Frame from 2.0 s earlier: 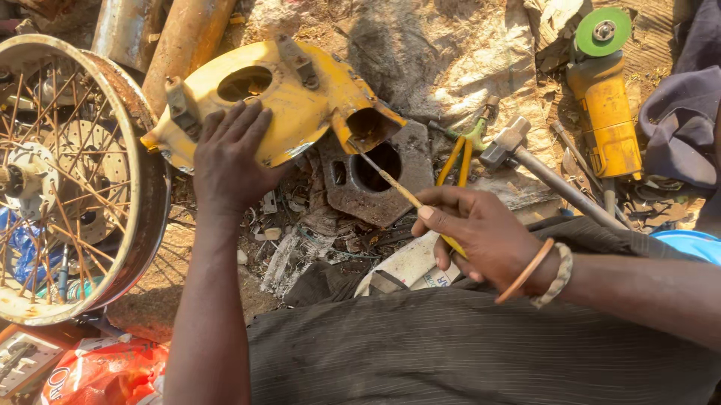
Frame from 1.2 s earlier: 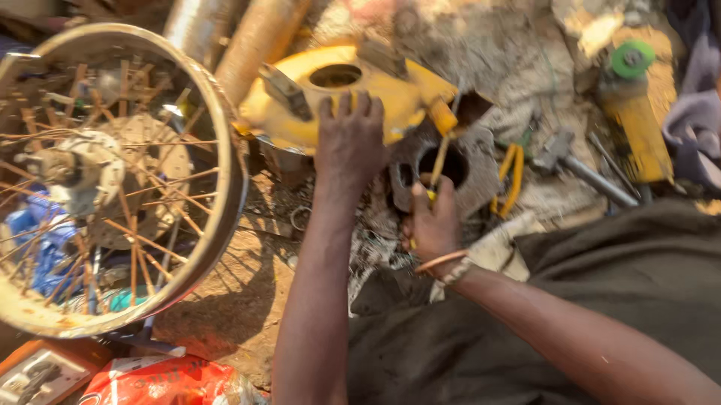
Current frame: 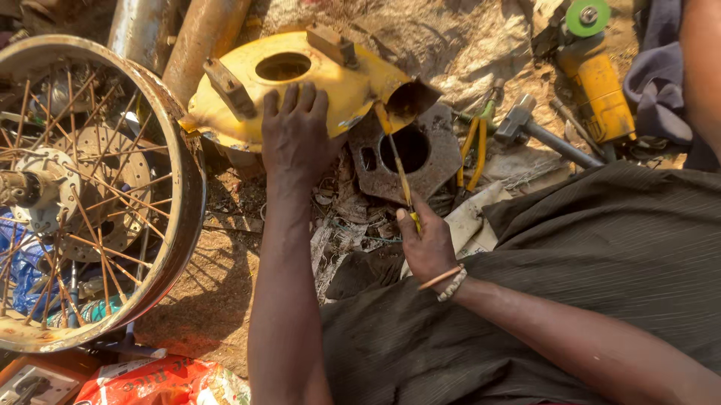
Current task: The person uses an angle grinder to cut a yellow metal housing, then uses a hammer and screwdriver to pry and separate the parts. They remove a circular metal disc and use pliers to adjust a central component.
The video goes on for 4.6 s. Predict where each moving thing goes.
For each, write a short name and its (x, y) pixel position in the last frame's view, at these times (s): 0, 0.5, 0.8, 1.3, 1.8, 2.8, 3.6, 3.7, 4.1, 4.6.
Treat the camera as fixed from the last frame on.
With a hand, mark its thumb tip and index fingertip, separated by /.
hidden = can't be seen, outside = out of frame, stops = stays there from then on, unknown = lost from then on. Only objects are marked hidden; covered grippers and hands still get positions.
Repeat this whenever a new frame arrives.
yellow metal housing: (299, 88) (297, 92) (299, 93) (300, 93) (295, 90) (286, 88) (287, 95) (286, 96) (281, 93) (280, 91)
yellow-handled screwdriver: (406, 191) (434, 271) (423, 215) stops
steel hammer: (543, 135) (543, 135) (543, 135) (533, 150) (648, 65) (457, 159) (558, 169) (567, 125) (493, 128) (432, 188)
left hand: (349, 131)/(318, 98) (333, 131)/(306, 93) (333, 140)/(298, 97) (320, 121)/(288, 101) (317, 93)/(296, 101) (310, 101)/(305, 107) (268, 126)/(230, 115) (264, 127)/(234, 114) (258, 126)/(230, 111) (251, 126)/(224, 110)
right hand: (398, 205)/(410, 179) (438, 288)/(444, 277) (530, 99)/(540, 91) (527, 164)/(527, 151) (628, 34)/(609, 18) (439, 199)/(455, 205) (538, 126)/(543, 145) (534, 115)/(534, 140) (470, 180)/(481, 188) (420, 221)/(434, 227)

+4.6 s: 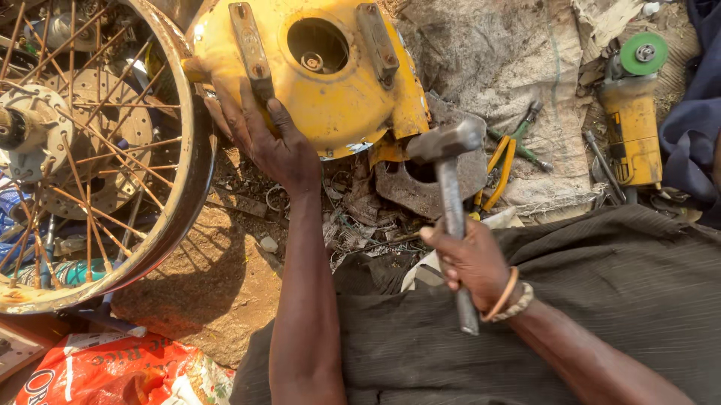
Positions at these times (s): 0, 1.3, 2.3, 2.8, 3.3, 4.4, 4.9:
yellow metal housing: (310, 70) (306, 67) (305, 63) (305, 63) (305, 63) (299, 79) (322, 81)
steel hammer: (451, 202) (483, 214) (463, 202) (457, 186) (454, 187) (453, 232) (489, 172)
left hand: (271, 101)/(244, 78) (238, 119)/(271, 127) unknown
right hand: (430, 233)/(443, 242) (464, 222)/(472, 228) (439, 214)/(445, 214) (434, 197)/(439, 199) (434, 211)/(443, 204) (445, 244)/(464, 235) (485, 197)/(491, 178)

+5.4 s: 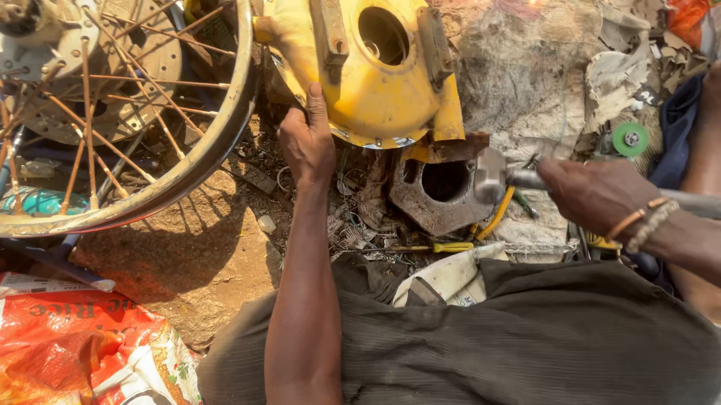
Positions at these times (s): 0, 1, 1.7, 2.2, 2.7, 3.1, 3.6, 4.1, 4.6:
yellow metal housing: (366, 65) (383, 53) (368, 80) (366, 74) (364, 82) (358, 83) (362, 75) (370, 77) (370, 77)
steel hammer: (535, 180) (501, 263) (466, 272) (480, 270) (478, 275) (466, 275) (452, 268) stops
yellow angle grinder with green disc: (625, 152) (625, 152) (625, 152) (625, 152) (625, 152) (625, 152) (625, 152) (590, 196) (606, 177)
left hand: (315, 87)/(314, 128) (392, 77)/(366, 72) (341, 97)/(324, 95) (357, 100)/(345, 87) (237, 119)/(235, 116) (245, 107)/(273, 117) (231, 116)/(223, 122) (198, 128)/(204, 130) (332, 141)/(333, 141)
right hand: (546, 179)/(557, 175) (421, 261)/(427, 262) (376, 262)/(381, 264) (388, 261)/(392, 258) (399, 275)/(401, 262) (408, 277)/(411, 259) (537, 213)/(549, 201) (554, 200)/(571, 207) (566, 179)/(573, 179)

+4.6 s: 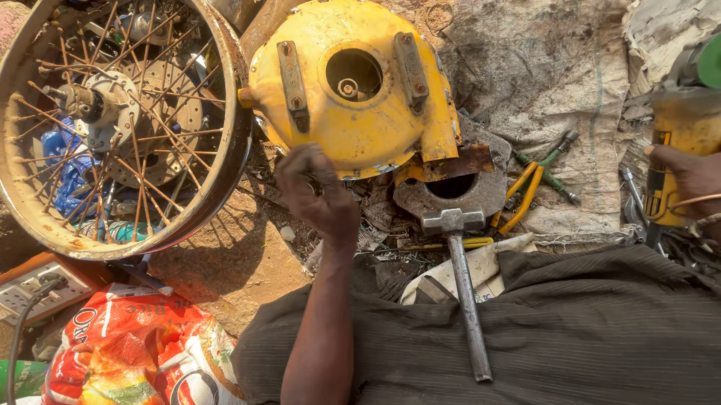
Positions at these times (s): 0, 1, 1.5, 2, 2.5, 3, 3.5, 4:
yellow angle grinder with green disc: (687, 141) (499, 211) (482, 205) (475, 202) (471, 199) (475, 191) (483, 180) (490, 174)
left hand: (321, 158)/(326, 156) (501, 286)/(504, 253) (502, 276)/(500, 247) (505, 265)/(494, 253) (496, 259)/(494, 247) (499, 251)/(500, 245) (513, 244)/(512, 237) (516, 241)/(515, 232)
right hand: (641, 148)/(654, 146) (488, 212)/(485, 192) (466, 201)/(485, 178) (461, 206)/(490, 175) (458, 201)/(495, 168) (459, 195)/(503, 162) (474, 183)/(516, 153) (484, 177)/(530, 147)

